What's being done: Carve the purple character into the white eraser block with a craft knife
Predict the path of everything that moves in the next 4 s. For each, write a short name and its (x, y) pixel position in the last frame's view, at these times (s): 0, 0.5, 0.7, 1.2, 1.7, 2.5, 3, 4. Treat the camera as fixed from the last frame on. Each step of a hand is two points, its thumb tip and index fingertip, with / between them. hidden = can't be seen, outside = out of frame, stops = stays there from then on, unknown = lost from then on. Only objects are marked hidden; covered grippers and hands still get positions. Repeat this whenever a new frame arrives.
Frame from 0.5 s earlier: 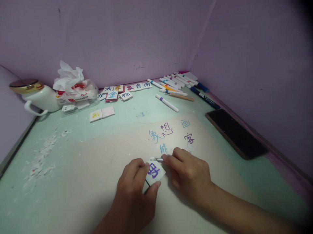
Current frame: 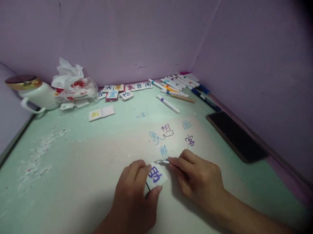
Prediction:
silver craft knife: (171, 163) (170, 166) (170, 166) (170, 152) (172, 167) (168, 153) (174, 164) (170, 161)
left hand: (153, 182)/(152, 169) (152, 182)/(152, 169) (152, 182)/(152, 169) (153, 184)/(154, 170) (152, 183)/(153, 170) (153, 182)/(154, 169) (151, 181)/(152, 162) (151, 181)/(154, 164)
right hand: (176, 165)/(168, 162) (177, 165)/(167, 165) (176, 164)/(167, 164) (173, 153)/(168, 152) (177, 166)/(169, 166) (173, 154)/(167, 156) (178, 162)/(171, 163) (173, 160)/(167, 163)

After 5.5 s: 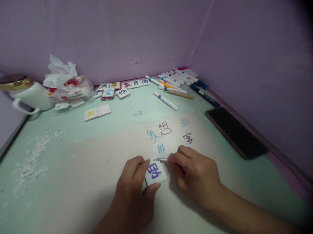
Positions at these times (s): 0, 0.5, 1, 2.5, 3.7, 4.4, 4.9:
white eraser block with purple character: (155, 171) (155, 171) (155, 173) (160, 175) (152, 166) (145, 163) (146, 164)
silver craft knife: (170, 161) (173, 159) (168, 161) (183, 159) (184, 154) (172, 154) (170, 163)
left hand: (150, 178)/(150, 162) (149, 179)/(150, 162) (153, 180)/(150, 170) (154, 182)/(155, 168) (145, 174)/(150, 159) (145, 171)/(141, 152) (142, 173)/(146, 156)
right hand: (176, 160)/(170, 164) (176, 159)/(173, 161) (174, 161)/(170, 165) (171, 160)/(171, 166) (175, 157)/(177, 162) (171, 155)/(167, 156) (172, 164)/(167, 165)

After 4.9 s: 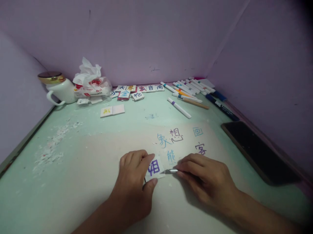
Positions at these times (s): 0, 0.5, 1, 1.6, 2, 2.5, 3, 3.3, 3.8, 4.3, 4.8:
silver craft knife: (179, 171) (180, 171) (179, 165) (180, 162) (184, 154) (182, 167) (180, 164) (181, 156) (182, 172) (181, 168) (182, 166)
right hand: (182, 172)/(176, 172) (182, 170)/(178, 173) (181, 164)/(178, 166) (180, 163)/(178, 165) (183, 155)/(181, 156) (182, 167)/(179, 168) (181, 164)/(178, 165) (181, 155)/(179, 157) (183, 173)/(180, 174) (182, 168)/(178, 170) (182, 167)/(178, 169)

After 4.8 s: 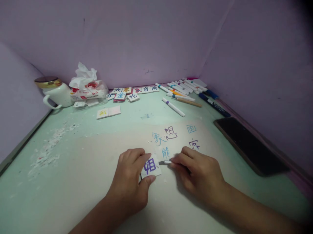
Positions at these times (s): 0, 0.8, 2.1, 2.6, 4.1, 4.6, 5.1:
silver craft knife: (176, 162) (185, 155) (176, 174) (179, 162) (175, 158) (176, 154) (174, 157)
right hand: (176, 163)/(173, 166) (181, 153)/(180, 161) (179, 173)/(174, 173) (184, 160)/(178, 161) (174, 157)/(172, 162) (175, 153)/(174, 155) (174, 157)/(172, 160)

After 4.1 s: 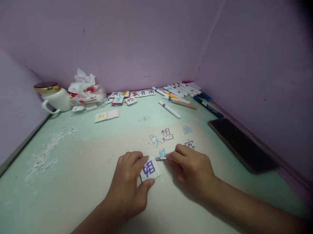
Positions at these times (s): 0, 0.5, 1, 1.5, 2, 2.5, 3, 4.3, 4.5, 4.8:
silver craft knife: (171, 159) (172, 155) (170, 158) (172, 149) (172, 160) (171, 158) (172, 147) (165, 160) stops
left hand: (148, 176)/(151, 160) (147, 176)/(146, 159) (148, 175)/(147, 160) (148, 177)/(148, 161) (149, 177)/(148, 162) (149, 176)/(147, 163) (150, 175)/(147, 162) (152, 180)/(145, 177) stops
right hand: (171, 157)/(169, 163) (172, 154)/(170, 156) (171, 157)/(169, 161) (169, 149)/(169, 151) (170, 158)/(168, 161) (171, 156)/(169, 162) (174, 149)/(174, 156) (167, 159)/(165, 165) (168, 158)/(167, 165) (167, 157)/(166, 163)

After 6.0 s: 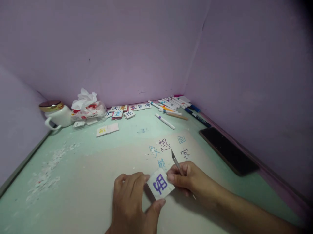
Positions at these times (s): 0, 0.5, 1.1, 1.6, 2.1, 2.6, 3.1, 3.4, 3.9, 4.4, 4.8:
white eraser block with purple character: (160, 185) (163, 206) (161, 218) (160, 192) (161, 191) (157, 187) (155, 186) (155, 187) (156, 187) (150, 185) (152, 186)
silver craft knife: (182, 172) (174, 183) (172, 188) (177, 182) (184, 166) (181, 174) (181, 184) (179, 184) (189, 188) (177, 176) (178, 174)
left hand: (154, 193)/(149, 181) (156, 190)/(157, 194) (155, 186)/(153, 200) (139, 173)/(139, 166) (159, 203)/(160, 177) (159, 195)/(153, 177) (152, 195)/(153, 174) (152, 195)/(156, 175) (150, 196)/(157, 177) (156, 195)/(147, 171) (154, 193)/(148, 171)
right hand: (163, 178)/(172, 187) (168, 198)/(170, 202) (168, 205)/(168, 211) (166, 190)/(179, 200) (182, 165)/(182, 169) (184, 175)/(178, 174) (183, 185)/(179, 188) (184, 183)/(179, 187) (182, 182)/(178, 185) (184, 179)/(174, 176) (183, 177)/(175, 176)

